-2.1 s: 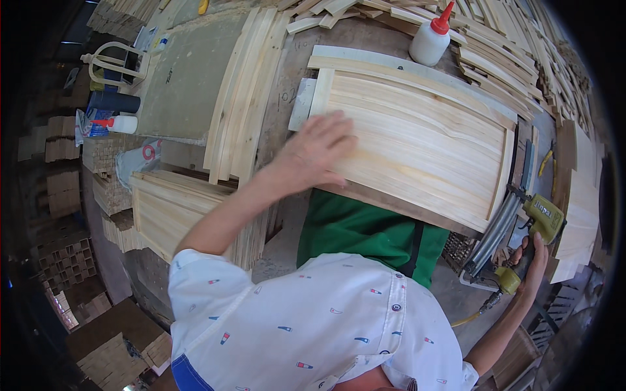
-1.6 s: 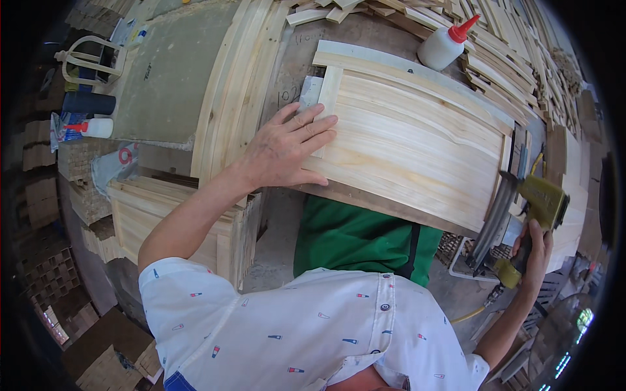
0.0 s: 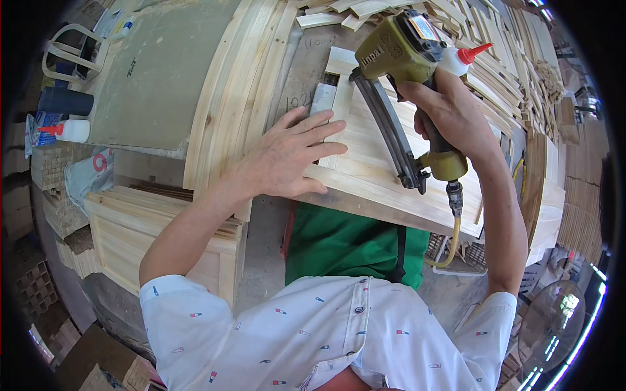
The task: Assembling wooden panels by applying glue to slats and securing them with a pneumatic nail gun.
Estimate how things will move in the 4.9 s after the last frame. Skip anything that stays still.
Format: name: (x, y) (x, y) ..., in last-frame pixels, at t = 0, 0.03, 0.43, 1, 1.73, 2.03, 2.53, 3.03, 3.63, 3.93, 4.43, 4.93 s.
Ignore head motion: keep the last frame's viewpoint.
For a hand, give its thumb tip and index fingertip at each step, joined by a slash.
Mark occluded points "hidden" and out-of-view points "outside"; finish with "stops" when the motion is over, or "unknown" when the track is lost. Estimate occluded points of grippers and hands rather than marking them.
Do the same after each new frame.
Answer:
olive-green pneumatic nail gun: (411, 88) (413, 91) (405, 173) (392, 199) (433, 227) (472, 251) (473, 249) (504, 240) (510, 181) (512, 198) stops
framed wooden panel: (391, 147) (391, 147) (391, 147) (391, 147) (391, 147) (391, 147) (391, 147) (391, 147) (391, 147) (405, 156) (423, 162) (227, 185)
left hand: (316, 190)/(342, 150) (316, 190)/(343, 149) (321, 182)/(344, 125) (324, 181)/(345, 126) (315, 181)/(346, 126) (311, 184)/(339, 130) (313, 185)/(336, 132) (310, 184)/(324, 150) (313, 187)/(319, 164) (392, 241)/(394, 220) (425, 218)/(427, 205) (184, 284)/(176, 261)
right hand: (406, 88)/(409, 94) (408, 89)/(411, 95) (407, 190)/(410, 181) (390, 217)/(397, 203) (430, 242)/(434, 234) (468, 262)/(468, 260) (470, 258)/(470, 256) (508, 242)/(504, 244) (500, 189)/(513, 186) (478, 195)/(489, 185) (495, 205)/(504, 191) (402, 153)/(389, 125)

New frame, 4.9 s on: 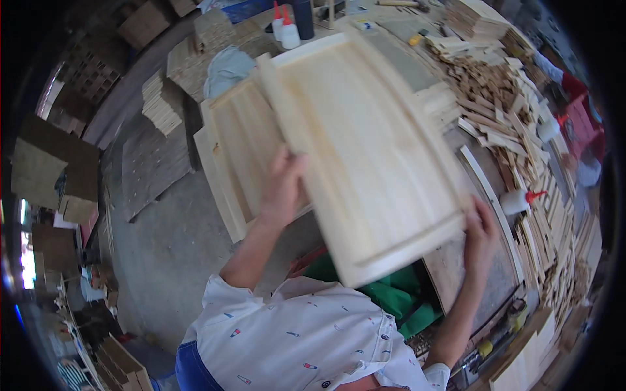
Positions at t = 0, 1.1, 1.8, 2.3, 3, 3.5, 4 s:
framed wooden panel: (362, 156) (256, 148) hidden hidden (288, 141) stops
flat wooden board with a knot: (523, 371) (523, 371) (518, 373) (514, 362) (459, 255) stops
left hand: (301, 158)/(307, 146) (220, 147)/(207, 140) (523, 342)/(540, 321) (526, 323)/(532, 309) (423, 150)/(422, 141) (438, 187)/(448, 171) (444, 191)/(454, 179)
right hand: (469, 213)/(471, 197) (325, 182)/(329, 177) (488, 377)/(486, 383) (473, 361)/(482, 367) (458, 316)/(456, 309) (459, 317)/(449, 310) (457, 322)/(446, 316)

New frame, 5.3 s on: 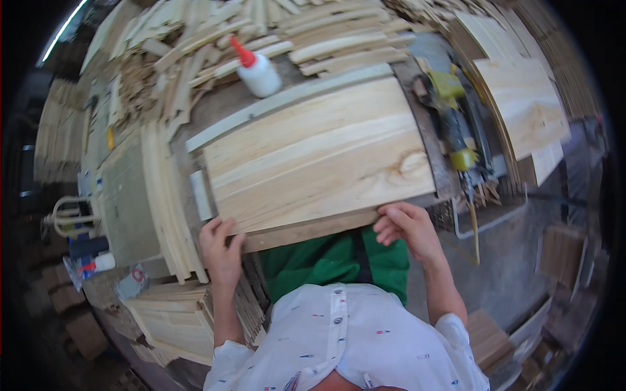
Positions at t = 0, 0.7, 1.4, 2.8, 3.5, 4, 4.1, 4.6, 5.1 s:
white glue bottle with red nozzle: (258, 73) (246, 74) (331, 161) (219, 106) (228, 105) (319, 75) (345, 70) (431, 64) (446, 74)
left hand: (242, 236)/(233, 220) (265, 76)/(229, 68) (337, 177)/(324, 158) (233, 220)/(228, 216) (231, 221)/(227, 217) (229, 221)/(226, 218) stops
right hand: (391, 207)/(380, 212) (376, 210)/(368, 201) (360, 162)/(346, 144) (213, 112)/(229, 78) (223, 112)/(235, 82) (315, 79)/(326, 53) (341, 72)/(354, 50) (423, 62)/(440, 52) (436, 69)/(456, 61)

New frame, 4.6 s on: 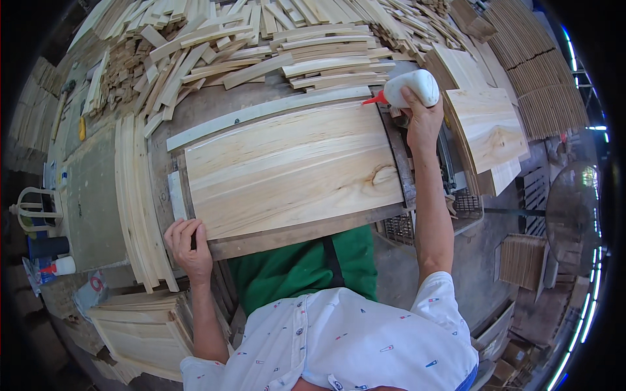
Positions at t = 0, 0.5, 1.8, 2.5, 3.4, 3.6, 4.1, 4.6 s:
white glue bottle with red nozzle: (409, 90) (422, 100) (228, 114) (228, 174) (324, 206) (381, 204) (457, 207) (336, 103)
left hand: (200, 227)/(198, 222) (200, 226)/(197, 222) (198, 225)/(195, 219) (195, 224)/(191, 216) (191, 225)/(191, 218) (189, 226)/(190, 220) (175, 229)/(169, 219) (155, 204)/(143, 199)
right hand: (403, 88)/(418, 80) (413, 95)/(431, 89) (218, 118)/(233, 95) (220, 182)/(236, 151) (319, 216)/(338, 177) (376, 215)/(395, 180) (461, 213)/(472, 195) (327, 104)/(336, 75)

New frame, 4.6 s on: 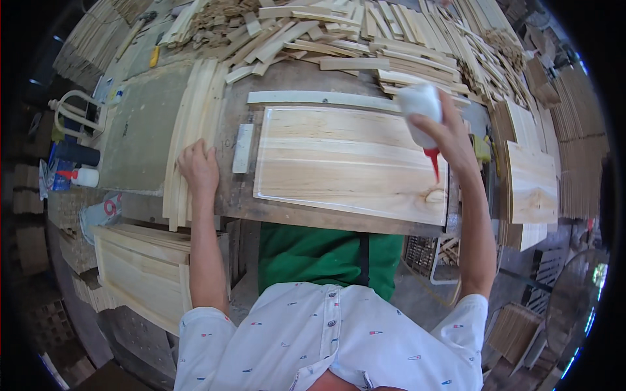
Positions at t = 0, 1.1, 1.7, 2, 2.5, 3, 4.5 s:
olive-green pneumatic nail gun: (481, 152) (481, 152) (481, 152) (481, 152) (481, 152) (486, 165) (404, 136)
white glue bottle with red nozzle: (422, 117) (349, 67) stops
long wooden slat: (194, 137) (313, 114) (357, 149) (361, 114) (362, 113) (356, 112) (329, 110)
left hand: (211, 149)/(200, 140) (250, 172)/(245, 146) (364, 154)/(379, 142) (368, 123)/(376, 115) (372, 118)/(380, 112) (376, 120)/(381, 113) (277, 107)/(278, 94)
right hand: (416, 115)/(426, 94) (416, 98)/(404, 89) (467, 172)/(460, 166) (481, 204)/(476, 199) (481, 212)/(479, 207) (480, 172)/(490, 169) (405, 138)/(411, 140)

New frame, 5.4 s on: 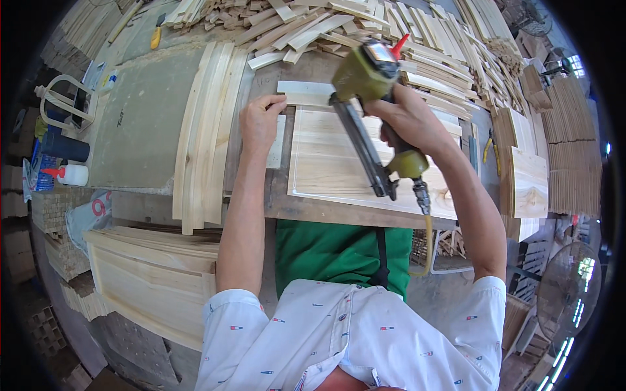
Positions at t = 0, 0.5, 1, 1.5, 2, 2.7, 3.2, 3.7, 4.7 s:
olive-green pneumatic nail gun: (377, 108) (449, 130) (460, 135) (461, 130) (463, 129) (464, 133) (460, 136) (503, 168) (512, 183)
short wooden slat: hidden hidden hidden hidden hidden (309, 121) (291, 145) (287, 144) (303, 136)
left hand: (283, 104)/(282, 99) (279, 103)/(278, 98) (276, 104)/(275, 99) (344, 86)/(348, 75) (401, 70)/(398, 66) (324, 104)/(296, 85) (299, 125)/(281, 112) (296, 124)/(278, 114) (404, 127)/(406, 125)
right hand: (370, 106)/(373, 110) (438, 123)/(440, 128) (450, 132)/(451, 137) (444, 135)/(448, 136) (442, 134)/(447, 139) (447, 131)/(449, 137) (446, 131)/(449, 138) (489, 161)/(487, 165) (493, 178)/(491, 179)

